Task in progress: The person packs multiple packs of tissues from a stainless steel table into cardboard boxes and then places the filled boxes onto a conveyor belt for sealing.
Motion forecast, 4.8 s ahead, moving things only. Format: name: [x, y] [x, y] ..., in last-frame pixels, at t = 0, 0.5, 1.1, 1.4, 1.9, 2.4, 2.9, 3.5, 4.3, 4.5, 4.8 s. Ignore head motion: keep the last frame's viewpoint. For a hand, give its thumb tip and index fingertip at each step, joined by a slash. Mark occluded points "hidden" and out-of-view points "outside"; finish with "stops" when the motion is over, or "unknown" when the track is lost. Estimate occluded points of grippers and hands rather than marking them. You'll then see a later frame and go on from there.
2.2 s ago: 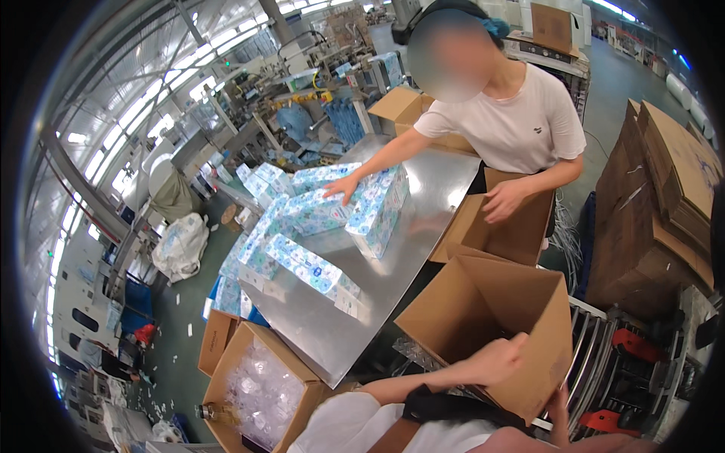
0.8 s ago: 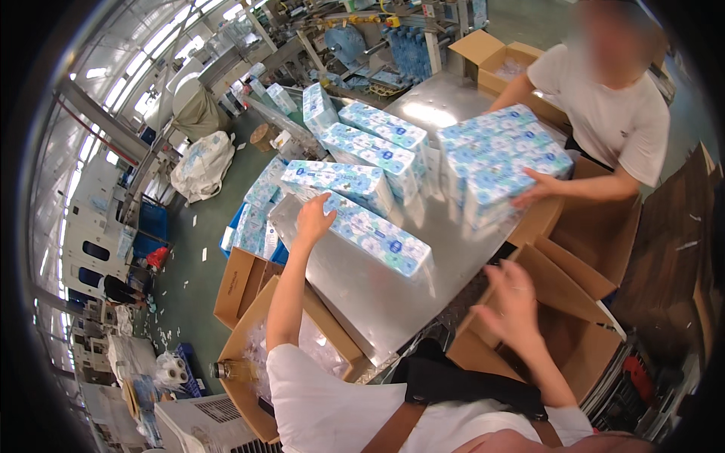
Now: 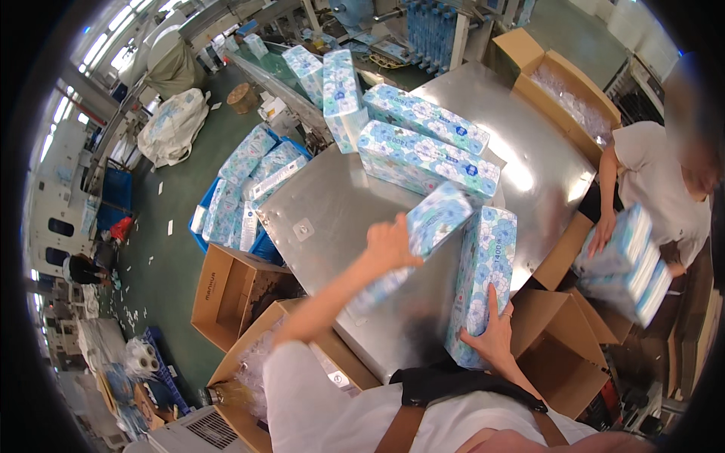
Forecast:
blue floral tissue pack: [485, 283] [415, 279] [459, 264] [528, 233] [611, 351] [572, 334] [568, 329] [551, 313] [513, 304] [514, 305] [530, 320]
blue floral tissue pack: [413, 243] [377, 315] [378, 302] [389, 297] [536, 413] [536, 395] [535, 384] [510, 361] [481, 345] [481, 341] [497, 344]
blue floral tissue pack: [428, 162] [424, 167] [413, 283] [467, 287] [580, 407] [565, 378] [561, 365] [536, 343] [498, 325] [499, 324] [513, 333]
left hand: [413, 261]/[393, 227] [392, 321]/[376, 317] [376, 306]/[379, 294] [403, 326]/[400, 283] [502, 401]/[507, 380] [507, 372]/[552, 330] [506, 363]/[541, 313] [513, 365]/[559, 334] [476, 306]/[502, 296] [480, 311]/[505, 295] [465, 311]/[461, 286]
right hand: [464, 332]/[493, 286] [446, 197]/[441, 146] [464, 250]/[457, 248] [539, 305]/[531, 248] [628, 386]/[622, 344] [537, 365]/[566, 328] [545, 368]/[573, 347] [545, 348]/[536, 350] [488, 366]/[509, 326] [485, 357]/[505, 321] [475, 338]/[475, 322]

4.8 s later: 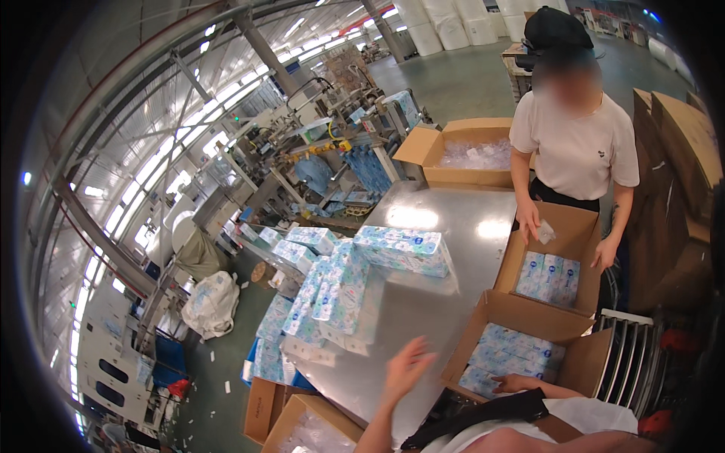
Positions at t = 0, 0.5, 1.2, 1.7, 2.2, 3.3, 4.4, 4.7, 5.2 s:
blue floral tissue pack: [342, 283] [342, 283] [342, 283] [342, 283] [342, 283] [413, 350] [432, 340] [435, 336] [512, 242]
blue floral tissue pack: [308, 297] [308, 297] [308, 297] [308, 297] [340, 305] [348, 361] [366, 370] [360, 363] [325, 358]
blue floral tissue pack: hidden hidden hidden hidden [326, 238] [326, 238] [392, 349] [394, 349] [413, 303]
left hand: [432, 360]/[425, 343] [370, 449]/[365, 451] [315, 422]/[309, 416] [481, 398]/[479, 387] [322, 328]/[315, 300] [380, 372]/[342, 357] [374, 380]/[379, 374] [365, 366]/[370, 357] [413, 396]/[394, 359]
right hand: [496, 391]/[497, 378] [496, 394]/[493, 386] [506, 390]/[507, 372] [508, 426]/[505, 405] [456, 372]/[450, 349] [422, 336]/[407, 347] [436, 336]/[441, 335] [433, 333]/[434, 322] [530, 320]/[515, 261]

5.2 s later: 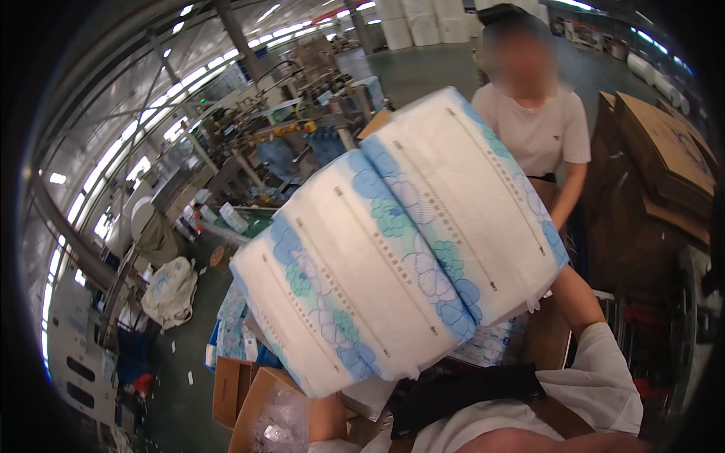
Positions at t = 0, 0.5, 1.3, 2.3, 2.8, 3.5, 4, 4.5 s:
brown cardboard box: [532, 340] [532, 340] [532, 340] [516, 320] [591, 330] [665, 334] [668, 355] [668, 355]
blue floral tissue pack: [470, 204] [508, 286] [494, 308] [497, 315] hidden hidden hidden hidden
blue floral tissue pack: [300, 311] [486, 353] [470, 361] hidden hidden hidden hidden hidden
blue floral tissue pack: [379, 260] [499, 320] [484, 334] hidden hidden hidden hidden hidden
left hand: [388, 355]/[365, 316] [470, 369]/[473, 368] [456, 358]/[466, 321] [456, 307]/[456, 292] [503, 331]/[493, 313] [627, 311]/[615, 300] [556, 387]/[553, 378] [631, 408]/[645, 391]
right hand: [494, 268]/[475, 217] [511, 317]/[510, 277] [500, 374]/[501, 320] [485, 358]/[507, 320] [548, 333]/[564, 320] [616, 408]/[636, 391] unknown

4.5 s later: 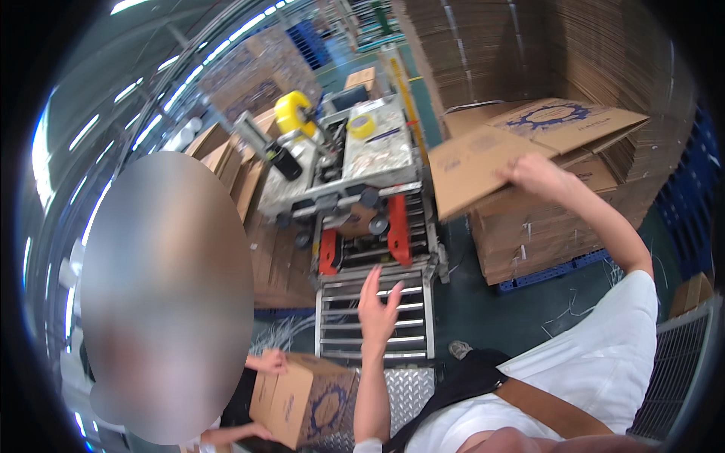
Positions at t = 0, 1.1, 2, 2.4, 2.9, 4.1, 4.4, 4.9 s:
brown cardboard box: [532, 147] outside [366, 449] outside [369, 375] [350, 440] stops
left hand: [402, 290]/[383, 274] outside outside outside [377, 447]/[362, 441] outside outside outside
right hand: [522, 180]/[511, 175] [362, 394]/[326, 380] outside/[376, 445] outside [341, 287]/[346, 316] [324, 430]/[299, 433] outside outside

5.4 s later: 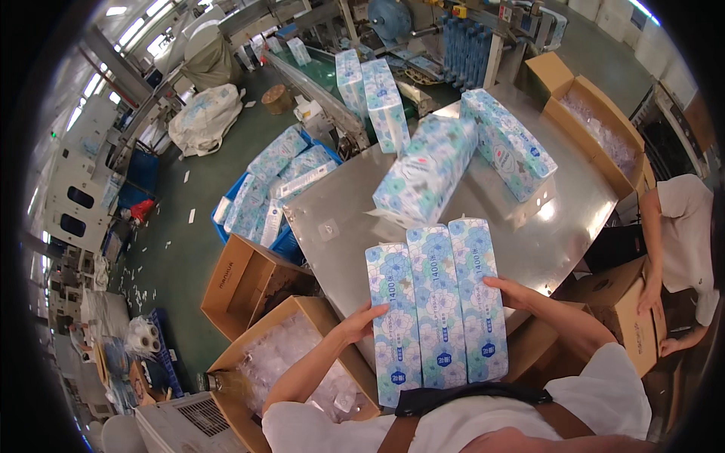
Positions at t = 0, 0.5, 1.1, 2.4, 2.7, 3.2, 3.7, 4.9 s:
blue floral tissue pack: [479, 300] [625, 288] [591, 366] hidden hidden hidden hidden hidden
pair of blue floral tissue packs: [417, 315] [485, 288] [545, 392] [528, 367] stops
left hand: [386, 305]/[391, 297] [416, 350]/[422, 314] [516, 381]/[517, 398] [538, 352]/[542, 324] [346, 368]/[326, 359] [329, 355]/[329, 350] [333, 344]/[340, 346] [302, 239]/[297, 237]
right hand: [482, 280]/[472, 280] [584, 342]/[590, 284] [595, 347]/[593, 341] [489, 329]/[513, 309] [469, 331]/[483, 308] [502, 354]/[499, 343] [524, 359]/[523, 343] [516, 336]/[515, 313]

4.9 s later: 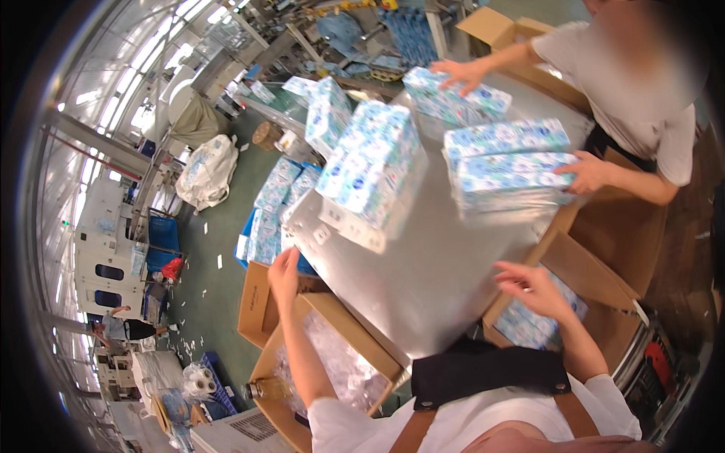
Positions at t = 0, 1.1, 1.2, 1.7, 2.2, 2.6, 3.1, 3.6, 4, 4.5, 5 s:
brown cardboard box: [566, 308] [566, 308] [566, 308] [566, 308] [566, 308] [566, 308] [566, 308] [566, 308] [570, 324] [576, 321] [565, 320]
three blue floral tissue packs: [368, 164] [418, 268] [415, 266] [488, 275] [570, 335] [567, 323] [564, 325] [567, 321] [612, 325] stops
left hand: [296, 250]/[294, 249] [376, 277]/[388, 272] [375, 277]/[383, 269] [404, 334]/[393, 297] [520, 352]/[522, 357] [507, 332]/[543, 274] [519, 329]/[508, 298] [518, 302]/[525, 268] [533, 353]/[555, 323] [550, 280]/[558, 244] [562, 254]/[554, 234]
right hand: [504, 287]/[499, 265] [473, 253]/[471, 251] [468, 254]/[468, 244] [560, 301]/[561, 234] [580, 283]/[587, 256] [560, 364]/[575, 300] [547, 371]/[567, 312] [540, 356]/[570, 304] [560, 400]/[604, 368] [531, 358]/[560, 313] [499, 330]/[505, 299]

